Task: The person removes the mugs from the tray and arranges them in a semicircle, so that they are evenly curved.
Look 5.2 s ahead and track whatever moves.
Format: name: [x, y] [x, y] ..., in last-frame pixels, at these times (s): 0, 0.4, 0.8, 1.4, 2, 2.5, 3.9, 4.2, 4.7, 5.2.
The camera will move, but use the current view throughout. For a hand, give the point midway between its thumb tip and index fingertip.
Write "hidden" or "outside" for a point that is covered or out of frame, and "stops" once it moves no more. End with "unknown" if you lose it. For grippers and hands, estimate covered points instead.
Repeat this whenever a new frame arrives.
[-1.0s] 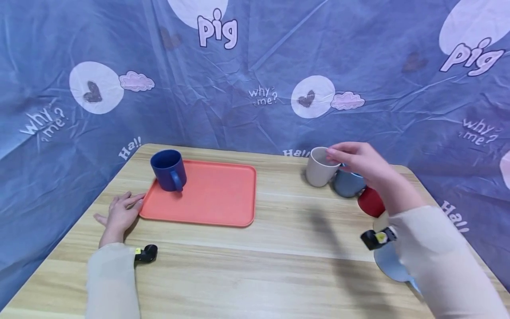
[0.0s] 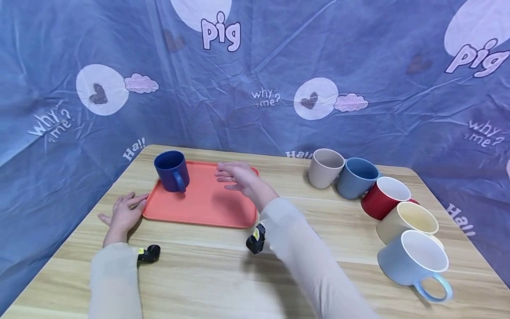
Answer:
dark blue mug: [172, 171] [172, 171] [172, 171] [171, 170] [172, 172] [181, 182] [202, 187] [210, 183] [236, 183] [260, 191]
right hand: [220, 167] [199, 170] [189, 174] [182, 176] [184, 178] [193, 188] [217, 192] [227, 190] [255, 192] [281, 203]

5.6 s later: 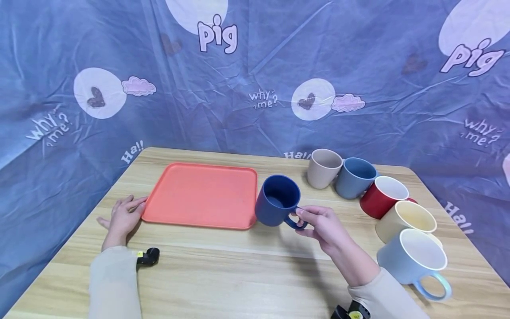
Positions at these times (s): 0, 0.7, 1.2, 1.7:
dark blue mug: [278, 200] [309, 219] [331, 235] [347, 248]
right hand: [300, 215] [334, 237] [358, 255] [376, 271]

